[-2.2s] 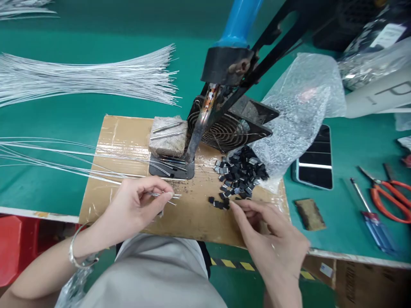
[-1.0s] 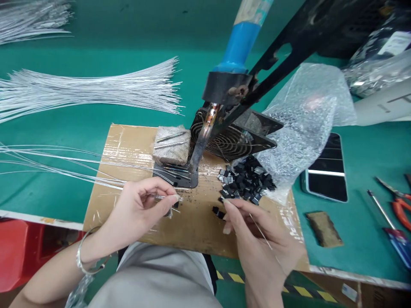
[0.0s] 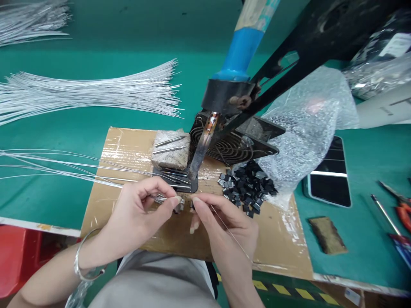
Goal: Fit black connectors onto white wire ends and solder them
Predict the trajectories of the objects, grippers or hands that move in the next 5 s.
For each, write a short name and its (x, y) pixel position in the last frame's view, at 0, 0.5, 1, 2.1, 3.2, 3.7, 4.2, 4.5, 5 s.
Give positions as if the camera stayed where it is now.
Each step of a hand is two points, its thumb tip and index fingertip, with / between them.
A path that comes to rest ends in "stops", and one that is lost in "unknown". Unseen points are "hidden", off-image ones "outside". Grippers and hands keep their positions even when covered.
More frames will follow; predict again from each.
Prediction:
thin solder wire: (231, 234) (227, 236) (228, 238) (225, 234) (228, 224) (228, 224) (227, 224) (227, 224) (221, 222)
small black connector: (192, 203) (185, 201) (185, 201) (189, 189) (192, 184) stops
set of thin white wires: (83, 175) (88, 173) (88, 173) (90, 167) (91, 164) (91, 163) (87, 164) stops
left hand: (178, 199)/(175, 205) (182, 198)/(181, 206) (182, 199)/(181, 206) (182, 187)/(181, 192) (182, 182)/(182, 186) stops
right hand: (195, 199)/(191, 200) (189, 198)/(186, 195) (190, 197)/(187, 194) (207, 201)/(208, 218) (208, 195)/(210, 210) (206, 195)/(210, 211) (205, 193)/(210, 208) (206, 194)/(209, 210) (204, 197)/(208, 211)

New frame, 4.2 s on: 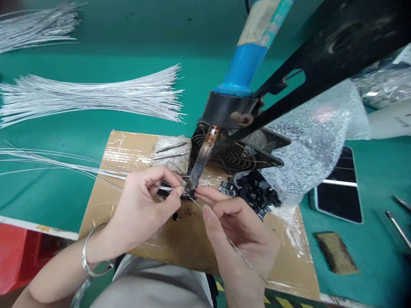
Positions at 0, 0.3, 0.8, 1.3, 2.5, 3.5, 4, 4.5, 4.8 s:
thin solder wire: (227, 239) (226, 239) (220, 236) (220, 237) (218, 237) (217, 237) (216, 239) (214, 239) (213, 238)
right hand: (205, 203)/(209, 220) (206, 205)/(208, 222) (204, 208)/(207, 223) (202, 209)/(206, 223) (200, 209)/(205, 222) (199, 208)/(203, 220) (199, 210)/(201, 221) (198, 209)/(199, 220) (195, 211)/(198, 220)

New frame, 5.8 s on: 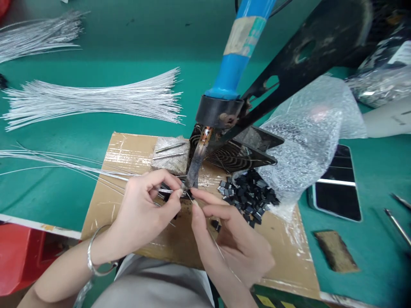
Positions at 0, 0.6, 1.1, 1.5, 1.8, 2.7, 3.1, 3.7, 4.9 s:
thin solder wire: (211, 237) (212, 238) (211, 238) (210, 238) (210, 238) (210, 238) (266, 234) hidden (240, 254)
small black connector: (189, 194) (188, 194) (188, 194) (188, 194) (187, 194) (186, 197) (175, 214) (185, 234) (185, 234)
set of thin white wires: (87, 169) (87, 169) (86, 168) (85, 169) (85, 169) (84, 171) (81, 170) (90, 174) (90, 178)
set of thin white wires: hidden hidden hidden hidden hidden hidden hidden (71, 170) (88, 180)
left hand: (176, 191)/(179, 197) (177, 191)/(181, 197) (176, 191)/(180, 197) (176, 192)/(180, 198) (176, 190)/(180, 196) (176, 194)/(178, 199) (166, 207)/(167, 213) (143, 221)/(154, 222) (139, 210)/(152, 207)
right hand: (194, 207)/(196, 216) (194, 209)/(194, 214) (193, 207)/(195, 214) (192, 207)/(193, 211) (194, 207)/(194, 213) (194, 210)/(197, 215) (306, 232)/(246, 208) (250, 219)/(221, 212) (209, 226)/(206, 227)

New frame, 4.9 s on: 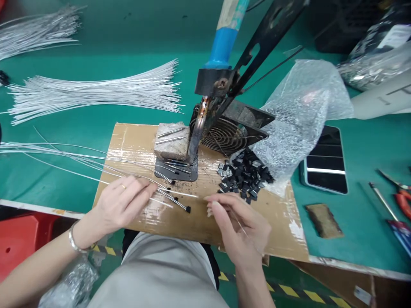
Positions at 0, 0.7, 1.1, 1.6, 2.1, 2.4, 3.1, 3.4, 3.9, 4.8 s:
thin solder wire: (238, 222) (226, 227) (214, 226) (216, 222) (216, 219) (219, 229) (225, 226) (256, 237) (254, 222) (239, 214)
small black connector: hidden hidden hidden hidden hidden hidden hidden (220, 194) (220, 191) (201, 190)
set of thin white wires: (96, 164) (82, 167) (81, 165) (88, 166) (92, 162) (97, 161) (101, 162) (99, 162) (99, 160) (99, 158)
left hand: (145, 190)/(156, 187) (155, 210)/(165, 198) (166, 198)/(175, 204) (170, 201)/(173, 213) (170, 194)/(173, 203) (165, 188)/(162, 201) (180, 197)/(178, 206) (181, 190)/(177, 198) (183, 190)/(180, 196) (182, 185)/(181, 193)
right hand: (209, 202)/(207, 201) (189, 214)/(197, 224) (180, 204)/(186, 219) (183, 202)/(188, 214) (186, 200)/(189, 214) (191, 201)/(184, 211) (197, 199)/(194, 206) (221, 190)/(223, 190) (223, 190)/(224, 188) (204, 186)/(204, 184)

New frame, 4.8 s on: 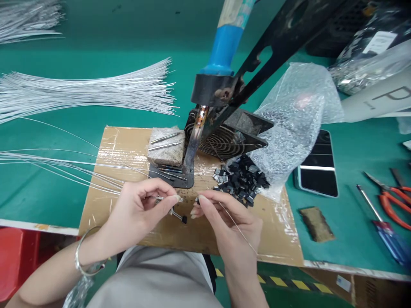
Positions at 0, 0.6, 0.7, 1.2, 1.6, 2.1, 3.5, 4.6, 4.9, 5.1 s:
thin solder wire: (238, 228) (229, 233) (229, 233) (228, 234) (226, 233) (212, 206) (218, 220) stops
small black connector: (198, 200) (183, 197) (182, 197) (182, 198) (184, 198) (184, 189) (187, 180) stops
set of thin white wires: (83, 170) (87, 169) (87, 169) (86, 169) (85, 169) (85, 168) (87, 164) (86, 160) (83, 160) (82, 160)
left hand: (177, 196)/(176, 204) (178, 195)/(177, 204) (178, 194)/(178, 204) (177, 197)/(179, 205) (178, 196)/(178, 204) (176, 188)/(175, 194) (178, 179)/(178, 183) (177, 176)/(178, 178) stops
right hand: (200, 197)/(200, 195) (189, 196)/(183, 192) (188, 196)/(184, 192) (188, 199)/(183, 193) (192, 197)/(184, 190) (221, 198)/(216, 213) (197, 192)/(201, 204) stops

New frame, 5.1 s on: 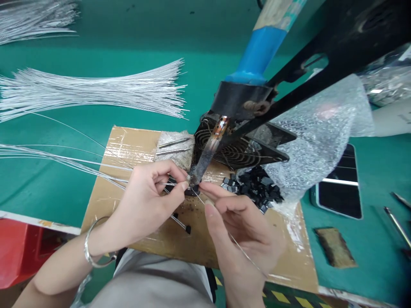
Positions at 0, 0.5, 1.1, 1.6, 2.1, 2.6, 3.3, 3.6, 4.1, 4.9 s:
right hand: (206, 201)/(210, 217) (206, 202)/(211, 216) (204, 201)/(208, 214) (203, 200)/(207, 212) (203, 200)/(207, 212) (203, 200)/(207, 213) (203, 200)/(206, 212) (202, 200)/(204, 211) (198, 204)/(203, 211) (196, 204)/(201, 210)

